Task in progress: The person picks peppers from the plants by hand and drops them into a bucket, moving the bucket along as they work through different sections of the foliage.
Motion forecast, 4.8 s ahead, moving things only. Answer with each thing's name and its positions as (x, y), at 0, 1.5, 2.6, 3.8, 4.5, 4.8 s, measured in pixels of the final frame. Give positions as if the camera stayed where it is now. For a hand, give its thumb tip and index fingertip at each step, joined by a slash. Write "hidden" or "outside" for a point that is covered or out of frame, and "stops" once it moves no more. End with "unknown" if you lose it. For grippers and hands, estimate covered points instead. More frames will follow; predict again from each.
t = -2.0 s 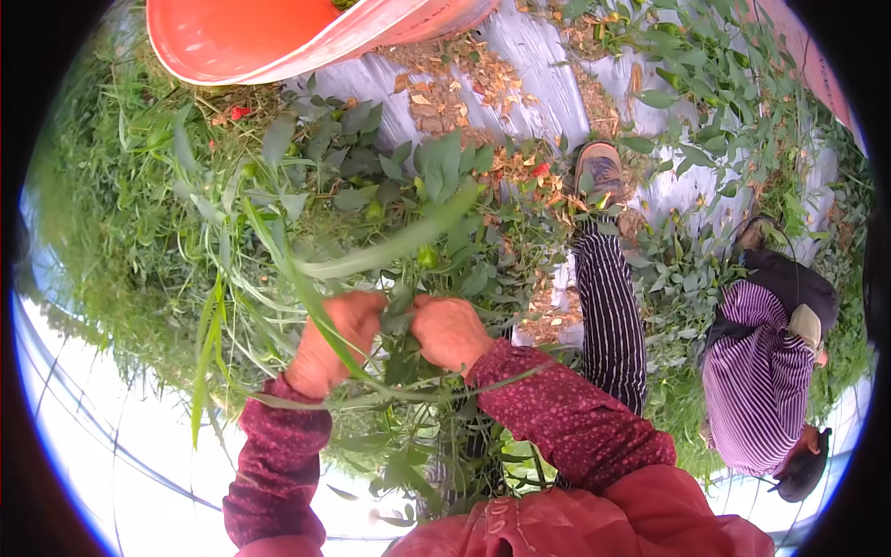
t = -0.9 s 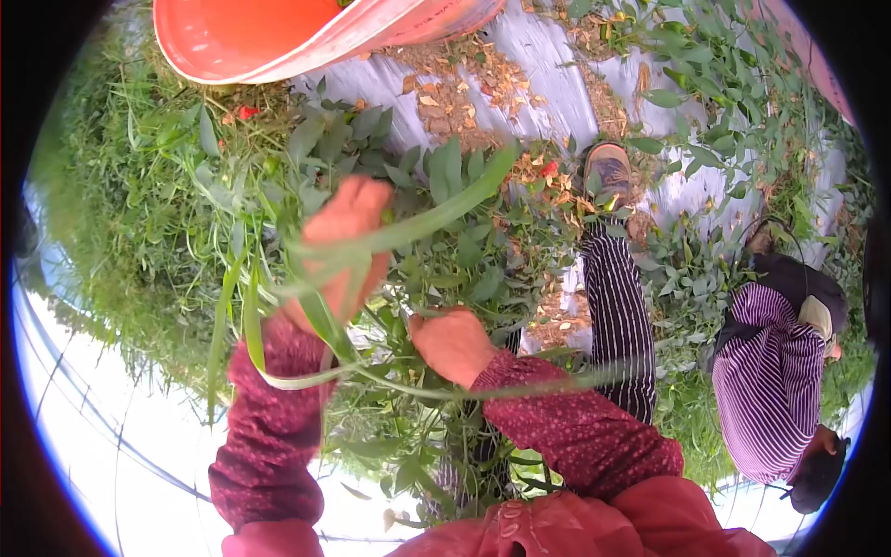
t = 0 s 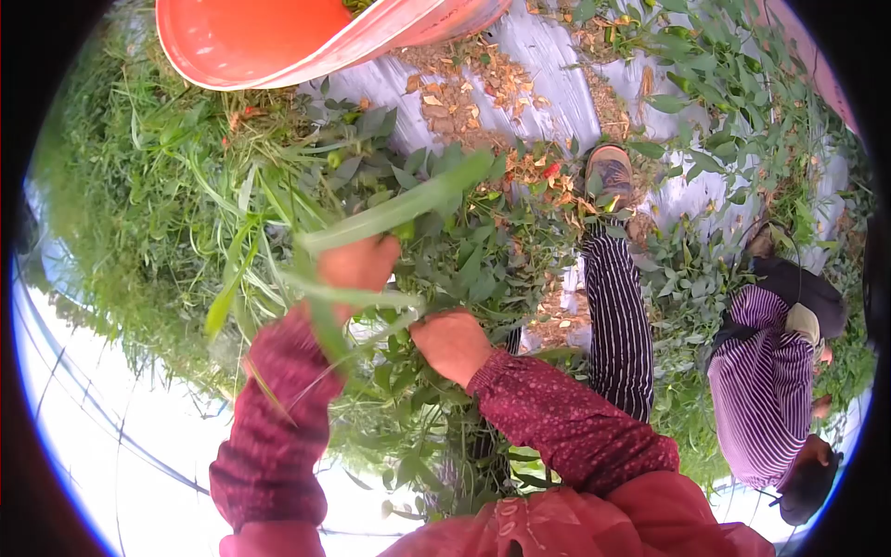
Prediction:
leafy pepper plant: (425, 323) (434, 334) (449, 331) (442, 332) (455, 324) (453, 325)
left hand: (391, 240)/(388, 216) (418, 354)/(413, 338) (425, 303)/(423, 301) (414, 343)/(407, 328) (437, 238)/(440, 227) (425, 238)/(425, 221)
right hand: (427, 339)/(427, 334) (433, 347)/(417, 323) (453, 346)/(446, 337) stops

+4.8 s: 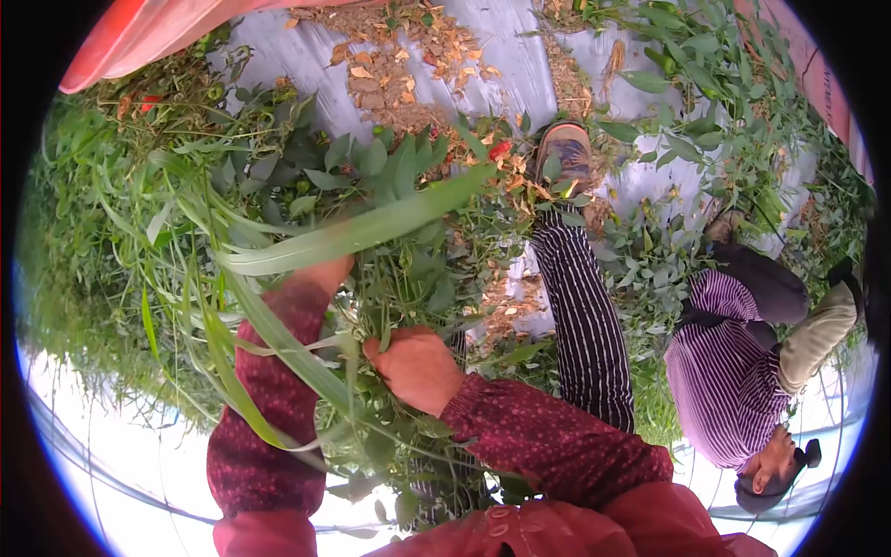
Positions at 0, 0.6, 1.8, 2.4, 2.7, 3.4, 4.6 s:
leafy pepper plant: (390, 341) (380, 341) (366, 339) (373, 333) (370, 334) (371, 333) (384, 334)
clump of long grass blades: (216, 265) (216, 265) (126, 267) (179, 236) (143, 258) (161, 248) (154, 284)
left hand: (352, 235)/(351, 215) (343, 242)/(343, 203) (188, 283)/(127, 248) (205, 226)/(210, 226) (152, 298)/(149, 297) (166, 257)/(168, 250) (357, 196)/(361, 185)
right hand: (388, 368)/(382, 351) (379, 363)/(373, 346) (378, 365)/(366, 345) (386, 370)/(365, 344) (388, 368)/(366, 346) (379, 367)/(370, 346) (386, 366)/(375, 349)

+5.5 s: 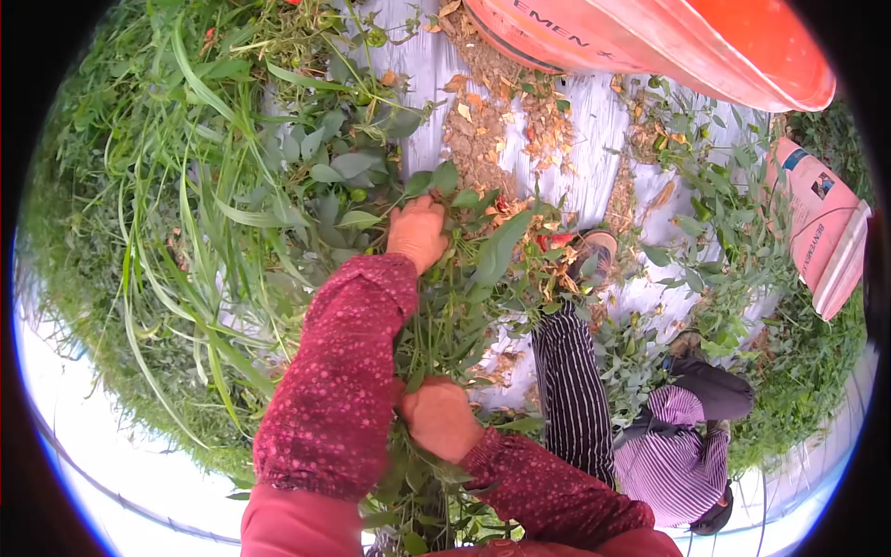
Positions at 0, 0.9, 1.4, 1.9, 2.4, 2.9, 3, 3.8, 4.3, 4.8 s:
leafy pepper plant: (425, 365) (417, 366) (403, 367) stops
handful of green peppers: hidden hidden hidden hidden hidden (259, 184) (278, 199) hidden hidden (359, 267)
left hand: (439, 238)/(437, 218) (432, 233)/(429, 224) (400, 201)/(402, 180) (343, 190)/(328, 195) (335, 192)/(334, 186) (275, 164)/(285, 166) (292, 167)/(299, 164) (355, 198)/(358, 191) (356, 224)/(360, 204) (378, 274)/(388, 252)
right hand: (413, 413)/(409, 402) (405, 409)/(400, 390) (405, 408)/(396, 382) (402, 405)/(393, 386) (401, 404)/(391, 380) (403, 406)/(394, 382) (397, 404)/(387, 380) (402, 407)/(391, 377) (402, 405)/(393, 378) (395, 399)/(396, 384)

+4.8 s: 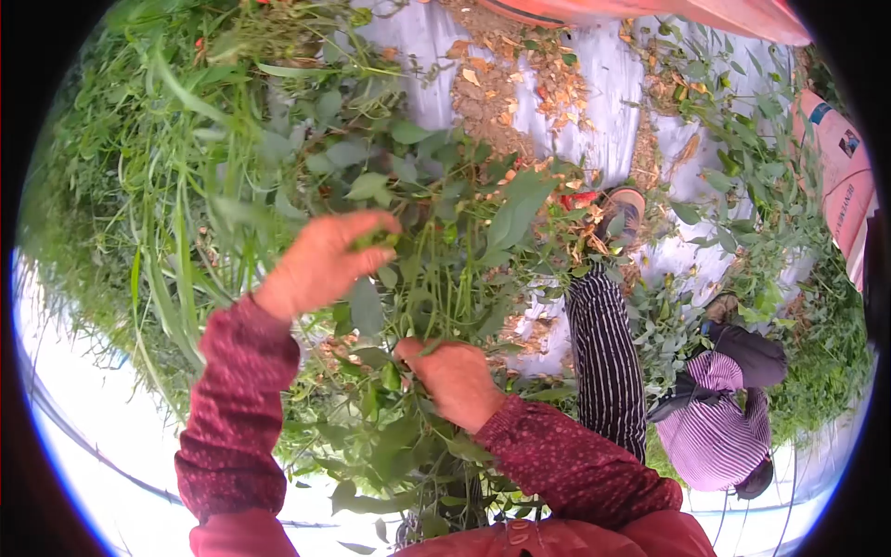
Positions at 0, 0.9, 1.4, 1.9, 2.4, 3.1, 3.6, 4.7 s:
leafy pepper plant: (425, 334) (432, 339) (444, 334) (444, 333) (438, 330) stops
handful of green peppers: (369, 244) hidden hidden hidden (325, 352) hidden hidden hidden
left hand: (390, 249)/(397, 226) (317, 292)/(307, 283) (356, 293)/(351, 284) (360, 246)/(359, 233) (329, 329)/(343, 330) unknown
right hand: (418, 373)/(419, 358) (437, 373)/(423, 354) (455, 375)/(439, 358) (435, 370)/(433, 355) (439, 376)/(429, 356) (441, 392)/(418, 354) (438, 388)/(415, 354) (423, 371)/(417, 350)

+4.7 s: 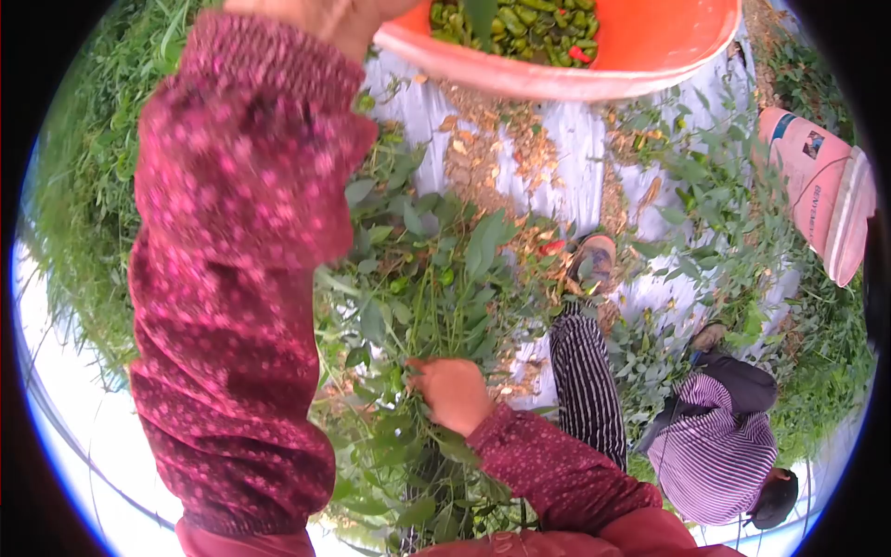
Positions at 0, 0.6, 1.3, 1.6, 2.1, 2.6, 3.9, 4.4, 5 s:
leafy pepper plant: (429, 351) (428, 355) (431, 354) (431, 353) (431, 356) (451, 368) (464, 366) (463, 365) (488, 352)
left hand: outside outside outside outside (360, 138)/(395, 151) (396, 336)/(401, 333) (414, 315)/(404, 300) (398, 334)/(384, 321) (453, 334)/(448, 309)
right hand: (416, 385)/(412, 369) (425, 392)/(414, 378) (416, 385)/(412, 373) (422, 390)/(412, 375) (420, 388)/(413, 370) (457, 395)/(457, 397) (481, 393)/(481, 393) (478, 395)/(478, 393) (514, 382)/(517, 378)

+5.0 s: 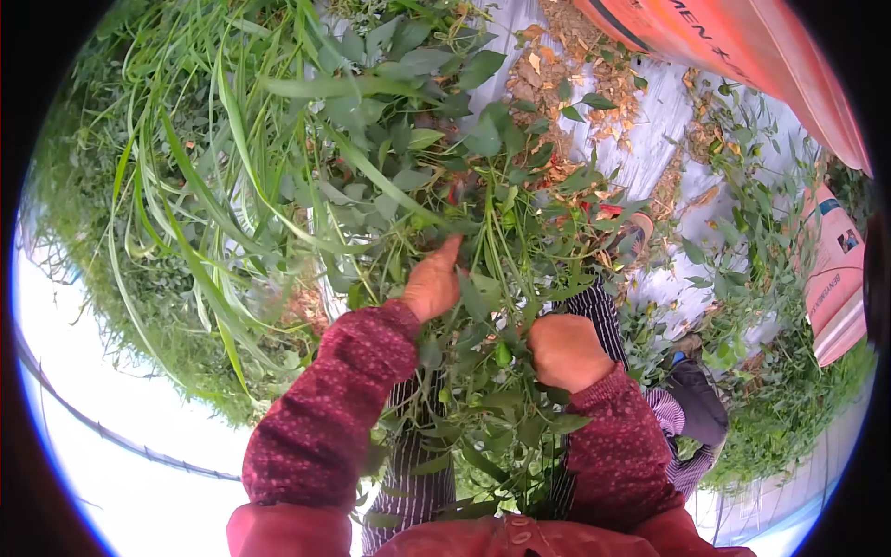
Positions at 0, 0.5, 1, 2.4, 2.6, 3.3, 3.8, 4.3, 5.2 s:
leafy pepper plant: (518, 313) (525, 313) (516, 310) (556, 368) (536, 389) hidden hidden hidden hidden
pepper branch with red and green peppers: (425, 181) (425, 181) (424, 185) (441, 164) (457, 179) (534, 187) (526, 230) (537, 270) (562, 321)
left hand: (461, 273)/(461, 241) (466, 270)/(453, 241) (433, 244)/(433, 234) (489, 272)/(473, 224) (505, 284)/(487, 235) (483, 257)/(501, 218) (533, 391)/(526, 368) (366, 295)/(407, 267) (429, 395)/(435, 343)
right hand: (540, 356)/(544, 352) (548, 347)/(551, 343) (538, 352)/(542, 348) (596, 382)/(595, 354) (526, 271)/(538, 235) (520, 251)/(514, 234) (512, 256)/(505, 231) (523, 266)/(496, 258) (536, 280)/(499, 262)

